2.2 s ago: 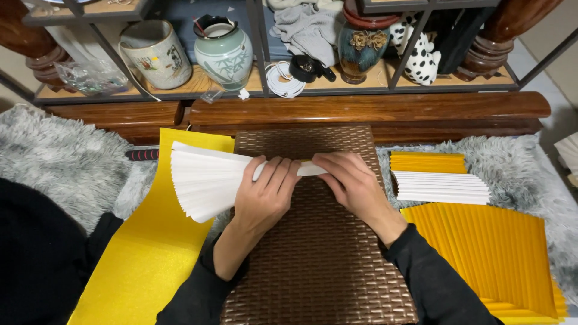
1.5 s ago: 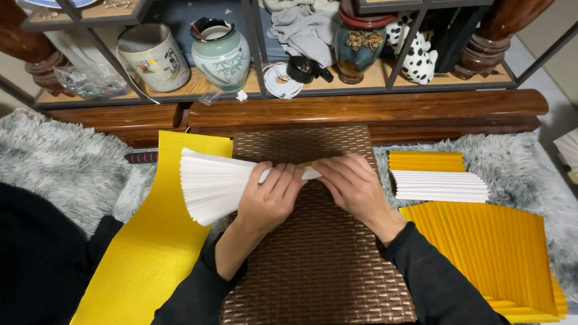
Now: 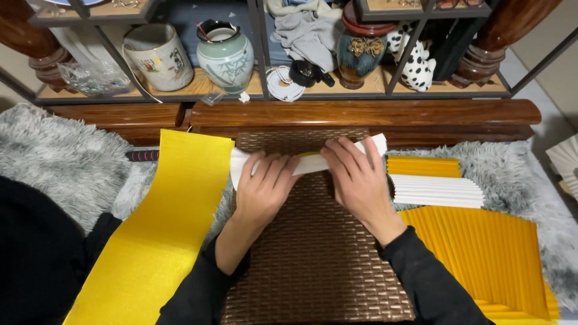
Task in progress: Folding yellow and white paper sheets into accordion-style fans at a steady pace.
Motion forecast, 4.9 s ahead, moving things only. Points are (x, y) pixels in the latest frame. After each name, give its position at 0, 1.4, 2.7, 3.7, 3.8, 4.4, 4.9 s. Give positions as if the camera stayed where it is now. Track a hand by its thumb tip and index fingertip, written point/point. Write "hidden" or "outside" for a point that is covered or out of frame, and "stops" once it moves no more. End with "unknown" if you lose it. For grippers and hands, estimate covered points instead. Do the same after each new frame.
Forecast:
pleated yellow and white paper sheet: (309, 163) (334, 168) (352, 171) (337, 178) (333, 182) (324, 191) (317, 196)
left hand: (302, 172)/(298, 159) (307, 184)/(301, 165) (306, 190)/(299, 166) (296, 172)/(283, 172) (291, 175)/(280, 178) (288, 195)/(276, 191) (271, 213)/(270, 202)
right hand: (329, 164)/(321, 147) (319, 175)/(318, 162) (316, 182)/(313, 168) (290, 187)/(296, 177) (287, 192)/(293, 181) (280, 201)/(293, 197) (274, 212)/(292, 207)

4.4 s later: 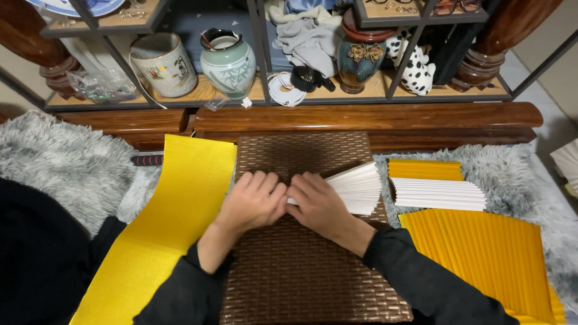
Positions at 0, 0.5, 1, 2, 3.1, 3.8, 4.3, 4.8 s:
pleated yellow and white paper sheet: (322, 193) (314, 198) (305, 199) (306, 194) (309, 203) (324, 140) (345, 134) (346, 126)
left hand: (286, 197)/(274, 194) (269, 215)/(269, 204) (274, 214)/(268, 211) (351, 213)/(340, 198) (241, 223)/(263, 205) (264, 183)/(267, 168) (315, 202)/(312, 193) (318, 190)/(302, 160)
right hand: (278, 203)/(292, 199) (273, 214)/(290, 209) (297, 211)/(298, 199) (356, 208)/(351, 201) (356, 213)/(348, 199) (356, 175)/(361, 169) (304, 171)/(317, 159) (332, 162)/(332, 154)

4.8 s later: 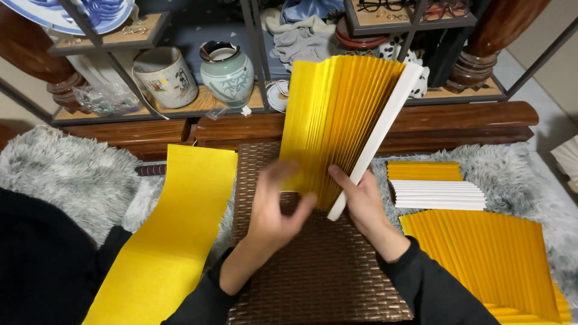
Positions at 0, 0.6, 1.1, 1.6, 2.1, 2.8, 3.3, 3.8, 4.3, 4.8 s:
pleated yellow and white paper sheet: (340, 131) (296, 197) (307, 213) (309, 235) (310, 236) (316, 238) stops
left hand: (314, 192)/(297, 164) (205, 162)/(202, 150) (287, 168)/(289, 167) (292, 181)/(290, 183) (288, 175)/(283, 171) (287, 187)/(291, 182) (285, 191)/(289, 181) (298, 188)/(298, 188) (291, 193)/(296, 186) (280, 187)/(282, 178)
right hand: (327, 166)/(327, 158) (327, 251)/(304, 202) (324, 166)/(318, 163) (325, 179)/(323, 179) (323, 174)/(325, 170) (308, 178)/(306, 179) (340, 177)/(339, 182) (357, 176)/(358, 180) (358, 175)/(359, 181) (349, 175)/(343, 169)

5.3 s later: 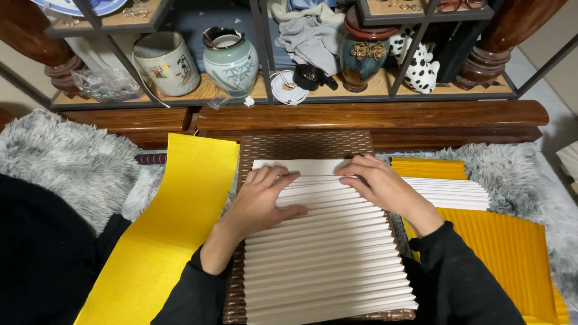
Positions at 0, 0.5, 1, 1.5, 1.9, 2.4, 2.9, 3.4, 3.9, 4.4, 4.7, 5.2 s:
pleated yellow and white paper sheet: (322, 237) (317, 229) (310, 216) (308, 200) (310, 196) (310, 190) (309, 191) (309, 194) (314, 191) (319, 123) (348, 109) (290, 152)
left hand: (306, 212)/(298, 178) (298, 203)/(298, 188) (302, 205)/(295, 195) (305, 222)/(297, 197) (309, 216)/(292, 203) (307, 203)/(296, 199) (310, 204)/(303, 178) (307, 199)/(302, 189) (290, 205)/(278, 182) (285, 188)/(271, 174) (309, 177)/(293, 167) (336, 230)/(329, 211)
right hand: (342, 181)/(337, 180) (333, 195)/(333, 188) (332, 234)/(332, 191) (326, 209)/(331, 194) (324, 211)/(327, 202) (323, 201)/(329, 192) (313, 200)/(321, 190) (308, 208)/(313, 182) (339, 196)/(350, 186) (348, 178)/(356, 177) (319, 164)/(328, 148) (333, 176)/(340, 164)

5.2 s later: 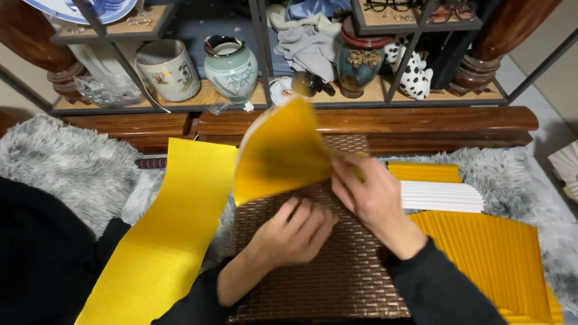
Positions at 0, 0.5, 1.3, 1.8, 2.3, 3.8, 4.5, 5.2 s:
pleated yellow and white paper sheet: (289, 153) (309, 206) (311, 198) (309, 193) (303, 191) (262, 181) stops
left hand: (334, 227)/(327, 209) (306, 221)/(295, 209) (298, 206)/(294, 200) (307, 209)/(294, 187) (307, 196)/(300, 181) (297, 181)/(291, 169) (299, 181)/(292, 169) (310, 180)/(307, 173)
right hand: (330, 176)/(337, 164) (332, 218)/(327, 208) (327, 203)/(327, 203) (323, 200)/(328, 196) (315, 195)/(315, 182) (315, 185)/(315, 165) (323, 179)/(319, 172) (317, 184)/(317, 169)

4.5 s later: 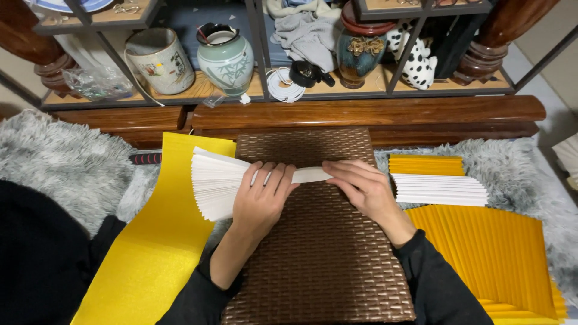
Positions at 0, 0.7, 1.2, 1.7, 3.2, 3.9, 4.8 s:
pleated yellow and white paper sheet: (258, 179) (257, 179) (267, 185) (279, 176) (322, 175) (344, 171) (342, 172)
left hand: (300, 180)/(291, 168) (311, 180)/(308, 172) (314, 185)/(310, 182) (307, 180)/(302, 168) (317, 185)/(311, 168) (313, 187)/(307, 162) (311, 188)/(304, 177)
right hand: (325, 179)/(321, 171) (319, 183)/(318, 168) (317, 187)/(312, 171) (323, 178)/(321, 165) (318, 182)/(316, 171) (322, 178)/(321, 164) (313, 188)/(308, 169)

